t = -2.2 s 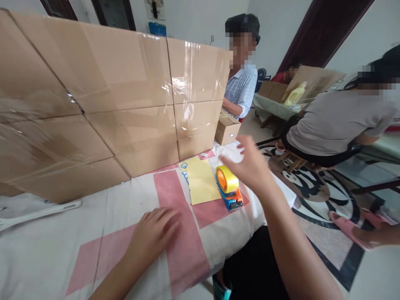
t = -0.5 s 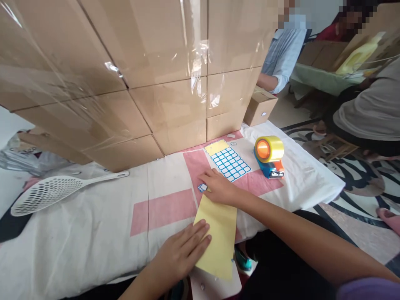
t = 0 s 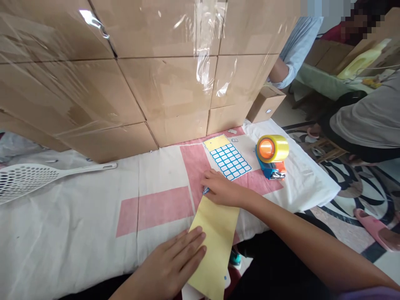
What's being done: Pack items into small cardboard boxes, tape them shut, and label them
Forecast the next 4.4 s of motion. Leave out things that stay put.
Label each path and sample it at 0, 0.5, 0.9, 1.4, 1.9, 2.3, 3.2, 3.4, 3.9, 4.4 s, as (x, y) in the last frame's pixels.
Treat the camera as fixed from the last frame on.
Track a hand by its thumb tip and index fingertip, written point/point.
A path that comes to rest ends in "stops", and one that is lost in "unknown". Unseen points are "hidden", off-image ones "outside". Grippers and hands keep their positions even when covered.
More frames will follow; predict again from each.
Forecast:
yellow label backing sheet: (214, 246) (205, 234) (200, 238) (196, 245) (198, 243) (198, 241) (198, 234) (200, 228) (186, 218) (243, 147)
orange and blue tape dispenser with yellow roll: (272, 157) (272, 157) (272, 157) (266, 157) (271, 157) (271, 157) (273, 150) (285, 148) stops
small wad of blue and white labels: (206, 191) (207, 173) (208, 160) (209, 147) stops
left hand: (192, 260)/(205, 249) (186, 251)/(197, 241) (181, 252)/(192, 242) (173, 263)/(190, 247) (177, 254)/(191, 243) (175, 256)/(191, 244) (170, 253)/(191, 240) (164, 249)/(188, 234) (161, 221)/(166, 212) (180, 232)/(183, 217)
right hand: (209, 191)/(204, 194) (219, 139)/(214, 139) (210, 148)/(212, 148) (252, 144)/(267, 128) (210, 156)/(208, 149) (212, 152)/(211, 142) (270, 137)/(282, 128) (251, 140)/(252, 135) (207, 211)/(216, 215) (253, 145)/(253, 147)

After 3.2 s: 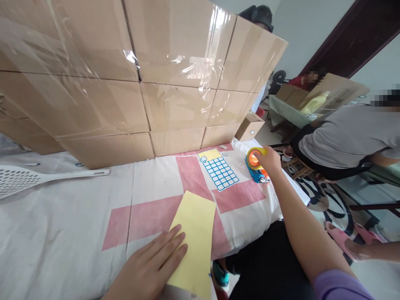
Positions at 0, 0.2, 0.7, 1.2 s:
yellow label backing sheet: (194, 240) (196, 234) (184, 223) (232, 161)
orange and blue tape dispenser with yellow roll: (257, 164) (266, 162) stops
left hand: (165, 261)/(187, 247) (158, 259)/(184, 240) (158, 228)/(161, 219) (175, 239)/(178, 225)
right hand: (254, 153)/(263, 147) (240, 154)/(240, 150) (206, 213)/(212, 219) (240, 159)/(240, 161)

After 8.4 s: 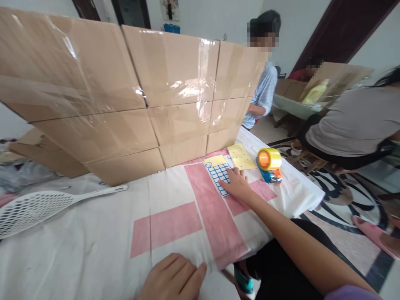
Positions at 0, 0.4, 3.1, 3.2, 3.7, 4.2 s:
small cardboard box: (47, 155) (47, 155) (174, 199) (172, 198) (170, 202) (170, 203)
green and white food bag: hidden hidden outside (48, 148) (176, 184) (175, 197)
left hand: (192, 273)/(206, 271) (32, 169)/(4, 164) unknown
right hand: (220, 180)/(226, 171) (221, 175)/(226, 166) (201, 220)/(195, 212) (200, 224)/(191, 204) (199, 224)/(192, 203) (208, 216)/(213, 176)

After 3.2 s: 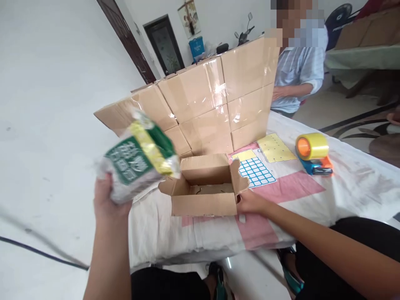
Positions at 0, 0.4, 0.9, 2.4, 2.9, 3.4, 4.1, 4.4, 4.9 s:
orange and blue tape dispenser with yellow roll: (314, 153) (314, 153) (314, 153) (314, 153) (314, 153) (310, 154) (278, 195) (268, 208) (256, 212)
small cardboard box: (204, 188) (202, 191) (202, 193) (202, 189) (208, 192) (208, 191) (209, 196) (203, 199) (203, 199)
green and white food bag: (139, 158) (204, 177) (204, 187) (204, 187) hidden hidden hidden hidden hidden
left hand: (111, 171)/(116, 162) (194, 177)/(190, 167) (161, 186)/(163, 181) (187, 196)/(167, 175) (199, 209)/(196, 186) (204, 206)/(202, 189) (216, 209)/(207, 188) (253, 241)/(250, 227) (258, 242)/(259, 244)
right hand: (227, 210)/(219, 194) (227, 210)/(220, 193) (232, 203)/(232, 169) (235, 182)/(229, 162) (257, 155)/(262, 136) (301, 141)/(307, 143) (282, 179)/(275, 177) (264, 204)/(266, 203) (266, 218)/(247, 200)

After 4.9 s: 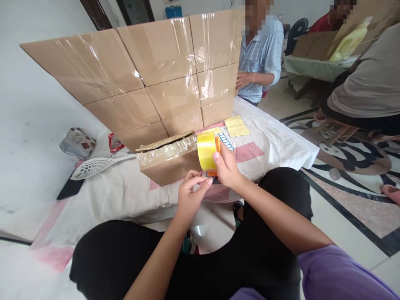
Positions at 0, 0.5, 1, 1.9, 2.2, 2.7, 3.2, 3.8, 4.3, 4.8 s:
orange and blue tape dispenser with yellow roll: (209, 155) (214, 156) (230, 148) (218, 149) (223, 149) (194, 183) (198, 176) (208, 170) (209, 169) (211, 161)
left hand: (210, 179)/(211, 181) (217, 186)/(216, 195) (228, 194)/(224, 206) (218, 200)/(216, 178) (198, 187)/(197, 178) (202, 208)/(176, 157) (204, 192)/(185, 161) (214, 210)/(212, 214) (219, 200)/(212, 189) (217, 196)/(215, 192)
right hand: (212, 150)/(204, 149) (221, 139)/(215, 144) (244, 129)/(227, 126) (246, 140)/(232, 131) (255, 132)/(233, 123) (208, 180)/(193, 168) (197, 165)/(194, 163) (215, 144)/(209, 155) (209, 150)/(210, 150) (212, 152)/(211, 145)

